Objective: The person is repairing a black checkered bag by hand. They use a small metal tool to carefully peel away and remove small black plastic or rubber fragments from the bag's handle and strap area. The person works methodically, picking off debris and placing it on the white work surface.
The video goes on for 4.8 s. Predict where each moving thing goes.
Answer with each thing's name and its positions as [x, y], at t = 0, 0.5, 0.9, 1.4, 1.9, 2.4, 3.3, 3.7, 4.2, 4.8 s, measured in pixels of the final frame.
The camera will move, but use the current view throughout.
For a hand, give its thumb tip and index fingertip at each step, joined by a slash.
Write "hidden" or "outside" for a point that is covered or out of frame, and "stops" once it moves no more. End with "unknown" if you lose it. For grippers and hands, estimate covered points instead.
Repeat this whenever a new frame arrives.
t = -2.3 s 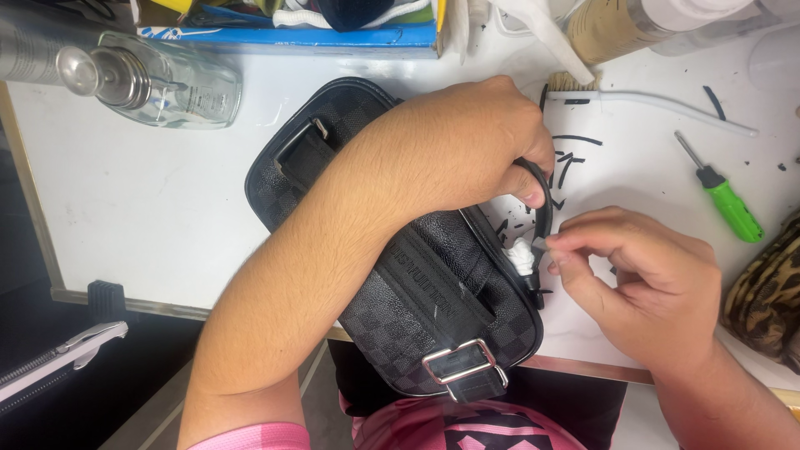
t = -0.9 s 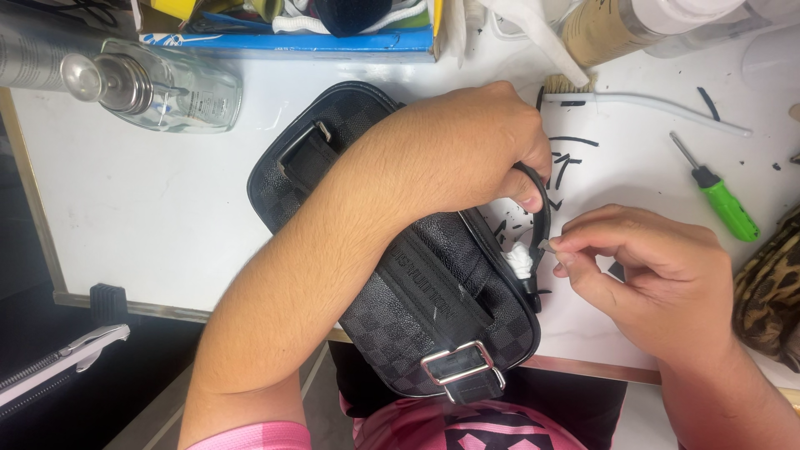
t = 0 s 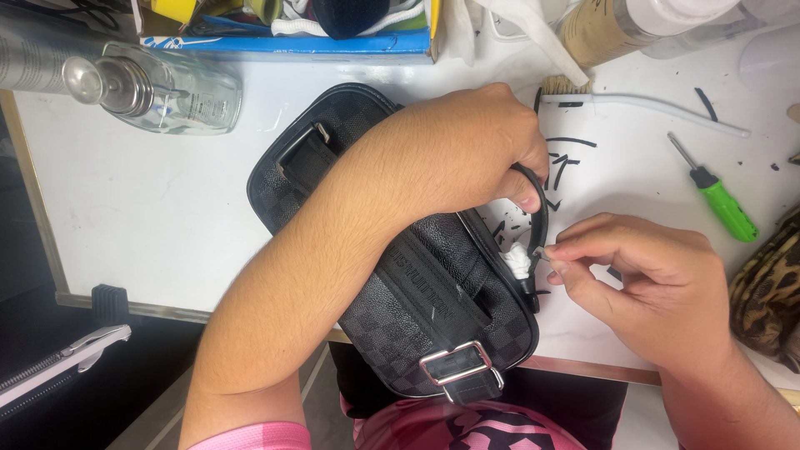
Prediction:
right hand: [560, 266]/[557, 251] [563, 264]/[559, 250] [561, 265]/[554, 249] [562, 271]/[552, 256] [568, 254]/[563, 238] stops

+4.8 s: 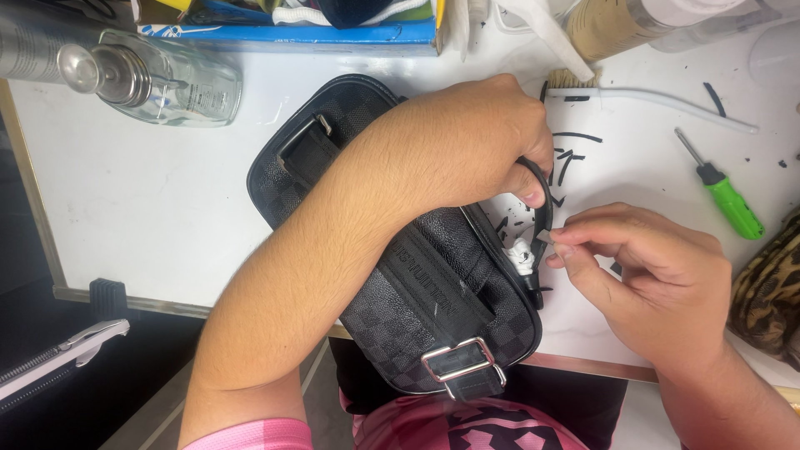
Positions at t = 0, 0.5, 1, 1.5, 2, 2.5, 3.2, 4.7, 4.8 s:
black checkered bag: [396, 238] [396, 238] [397, 238] [396, 239] [397, 242] [412, 301] [422, 314] [411, 297] [406, 291]
small metal blade: [545, 236] [546, 234] [546, 234] [546, 234] [548, 248] [544, 224] [547, 308] [522, 264] [519, 244]
left hand: [538, 201]/[543, 170] [537, 199]/[542, 169] [537, 200]/[542, 170] [539, 199]/[544, 169] [541, 203]/[547, 172] [504, 303]/[512, 291] [508, 285]/[496, 268] [516, 352]/[484, 286] [515, 339]/[482, 276]
right hand: [565, 248]/[563, 232] [567, 248]/[565, 231] [567, 248]/[567, 230] [569, 250]/[568, 232] [568, 261]/[565, 243] [555, 227]/[554, 216] [555, 311]/[551, 304] [536, 269]/[531, 262] [537, 251]/[530, 243]

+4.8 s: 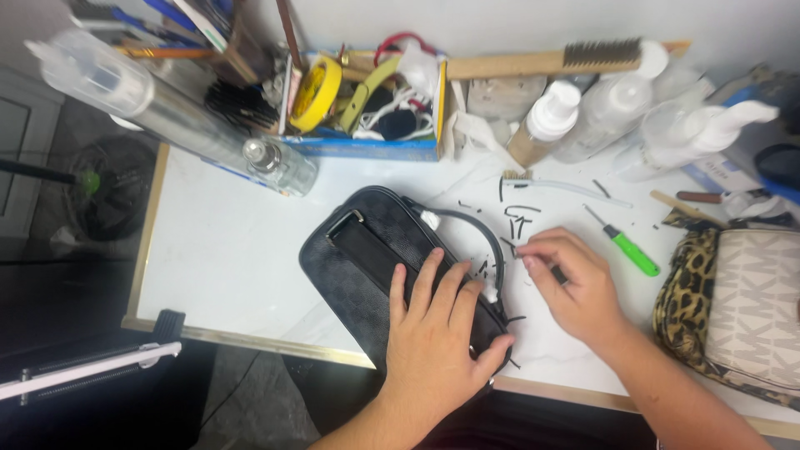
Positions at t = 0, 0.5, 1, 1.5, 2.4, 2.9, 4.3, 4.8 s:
black checkered bag: [406, 291] [394, 281] [391, 273] [393, 261] stops
small metal blade: [515, 252] [538, 253] [526, 275] [528, 277] [529, 274] [526, 270] [526, 264] [526, 271]
left hand: [507, 340]/[477, 280] [489, 272]/[483, 266] [493, 274]/[515, 216] [509, 270]/[529, 207] [502, 260]/[531, 202] [501, 253]/[533, 198] [501, 247]/[532, 198] [501, 247]/[532, 195]
right hand: [531, 260]/[525, 252] [549, 257]/[550, 245] [536, 272]/[546, 264] [536, 277]/[548, 268] [534, 272]/[543, 258] [533, 261]/[545, 252] [538, 265]/[548, 256] [536, 266]/[548, 260]

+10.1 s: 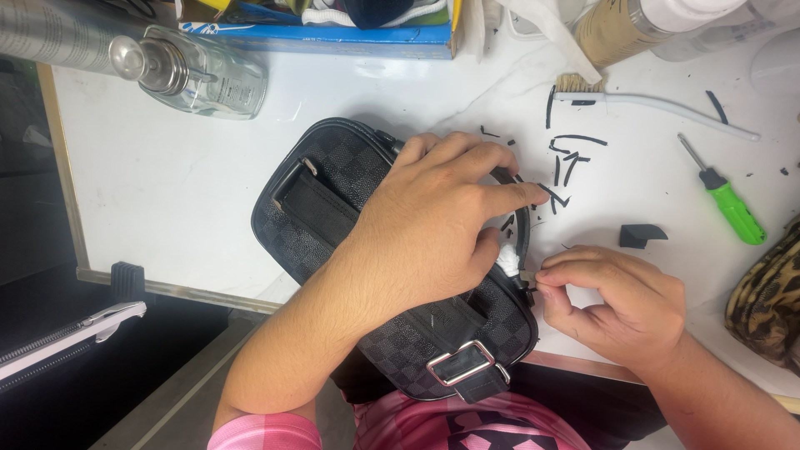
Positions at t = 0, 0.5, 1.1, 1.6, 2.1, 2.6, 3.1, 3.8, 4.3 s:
small metal blade: [528, 276] [526, 272] [535, 264] [528, 257] [522, 261] [523, 265] [528, 268] [552, 268] [537, 269]
left hand: [485, 231]/[537, 195] [487, 230]/[539, 196] [488, 231]/[540, 196] [492, 231]/[541, 196] [515, 250]/[541, 194] [518, 260]/[541, 196] [524, 263]/[542, 200] [527, 240]/[535, 199] [518, 235]/[540, 193]
right hand: [542, 269]/[551, 268] [539, 267]/[549, 263] [551, 261]/[558, 252] [547, 262]/[547, 248] [542, 272]/[540, 254] [540, 272]/[538, 256] [551, 274]/[546, 259] [565, 268]/[570, 258] [550, 260]/[555, 257]

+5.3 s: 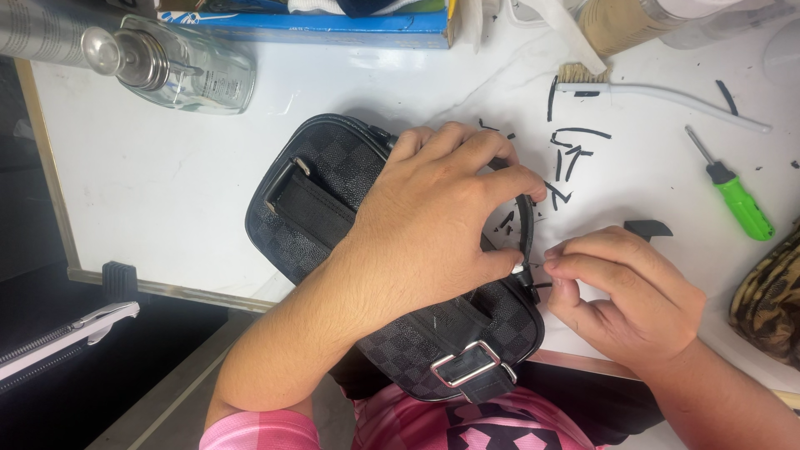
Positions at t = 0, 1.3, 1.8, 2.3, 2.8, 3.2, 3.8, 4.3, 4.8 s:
black checkered bag: [395, 257] [393, 238] [393, 238] [393, 241] stops
left hand: [508, 259]/[532, 198] [503, 245]/[530, 184] [506, 244]/[532, 182] [504, 245]/[532, 185] [505, 246]/[533, 189] [505, 247]/[535, 191] [506, 248]/[537, 191] [503, 247]/[537, 191] [507, 239]/[536, 191]
right hand: [555, 253]/[562, 252] [559, 242]/[561, 241] [543, 256]/[552, 238] [541, 258]/[545, 244] [539, 264]/[542, 250] [541, 264]/[545, 248] [540, 269]/[543, 255] [547, 266]/[555, 252] [552, 260]/[553, 260]

